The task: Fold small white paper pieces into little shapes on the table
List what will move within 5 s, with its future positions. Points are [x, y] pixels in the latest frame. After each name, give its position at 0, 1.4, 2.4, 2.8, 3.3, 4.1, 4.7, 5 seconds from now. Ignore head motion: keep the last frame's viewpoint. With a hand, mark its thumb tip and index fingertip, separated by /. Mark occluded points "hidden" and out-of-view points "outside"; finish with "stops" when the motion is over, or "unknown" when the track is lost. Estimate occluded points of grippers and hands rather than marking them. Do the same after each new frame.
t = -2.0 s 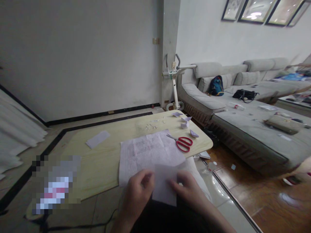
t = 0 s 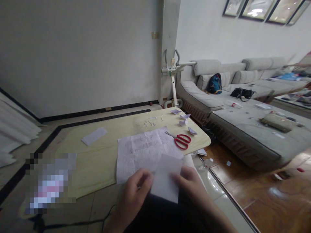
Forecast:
small white paper piece: [166, 178] [161, 180] [164, 179] [165, 185] [164, 189] [164, 192] stops
left hand: [153, 175]/[153, 182] [154, 178]/[156, 174] [157, 179]/[160, 173] [161, 181]/[163, 179] [160, 178]/[160, 181] [162, 179]/[162, 187] stops
right hand: [171, 173]/[166, 174] [170, 184]/[166, 166] [171, 181]/[169, 177] [168, 180]/[167, 182] [167, 176]/[169, 184] [166, 179]/[169, 186] [166, 177]/[171, 186] [167, 177]/[171, 187]

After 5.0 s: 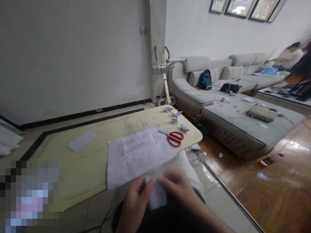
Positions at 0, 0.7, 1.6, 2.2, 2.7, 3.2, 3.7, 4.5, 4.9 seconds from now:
small white paper piece: [157, 194] [157, 193] [158, 197] [159, 196] [160, 185] [160, 184] [158, 192] [157, 183] [156, 186]
left hand: [154, 179]/[154, 188] [155, 179]/[154, 187] [151, 180]/[150, 196] [150, 179]/[153, 187] [160, 183]/[162, 196] [161, 181]/[161, 197] [154, 178]/[153, 187] [154, 177]/[154, 184] [153, 176]/[155, 182]
right hand: [159, 177]/[164, 187] [158, 178]/[163, 186] [159, 180]/[164, 186] [160, 178]/[166, 184] [163, 171]/[168, 179] [162, 170]/[167, 178] [158, 177]/[164, 187] [160, 174]/[161, 179] [160, 174]/[163, 184]

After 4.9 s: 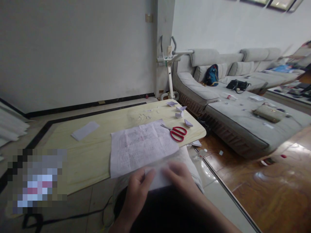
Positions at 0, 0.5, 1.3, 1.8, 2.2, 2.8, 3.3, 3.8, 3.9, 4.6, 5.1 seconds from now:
small white paper piece: [158, 178] [158, 177] [159, 172] [159, 167] [160, 166] [163, 162] [160, 163] stops
left hand: [155, 169]/[157, 174] [156, 169]/[157, 174] [153, 166]/[152, 176] [154, 168]/[155, 182] [155, 169]/[157, 181] [154, 167]/[159, 180] [155, 168]/[157, 180] [157, 170]/[159, 179] [156, 170]/[158, 180] [158, 171]/[159, 185] [158, 170]/[159, 184]
right hand: [162, 167]/[165, 177] [163, 167]/[167, 176] [165, 165]/[167, 175] [167, 162]/[167, 171] [165, 164]/[166, 175] [167, 159]/[169, 171] [164, 162]/[164, 173] [164, 164]/[163, 174] [163, 164]/[163, 174] [161, 167]/[158, 180] [164, 163]/[167, 181]

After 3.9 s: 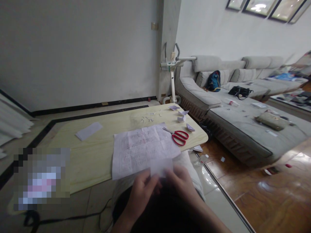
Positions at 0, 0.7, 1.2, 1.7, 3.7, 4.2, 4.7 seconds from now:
white rectangular paper sheet: [55, 161] [55, 161] [55, 161] [55, 161] [55, 161] [42, 163] [10, 148]
left hand: [158, 173]/[159, 183] [160, 174]/[160, 188] [159, 173]/[160, 188] [153, 169]/[155, 178] unknown
right hand: [165, 168]/[164, 178] [163, 170]/[160, 183] [166, 166]/[168, 185] [164, 166]/[162, 175] [170, 158]/[168, 173] [169, 158]/[171, 173] [167, 159]/[171, 176]

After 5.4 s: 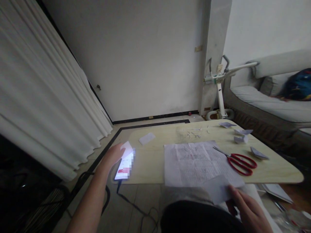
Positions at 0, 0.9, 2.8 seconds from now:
small white paper piece: [219, 189] [219, 191] [207, 205]
white rectangular paper sheet: [126, 150] [129, 156] [132, 156]
left hand: [124, 148]/[125, 146] [122, 152]/[118, 151] [201, 204]/[199, 203]
right hand: [230, 187]/[234, 211] [229, 187]/[231, 209] [215, 204]/[211, 219]

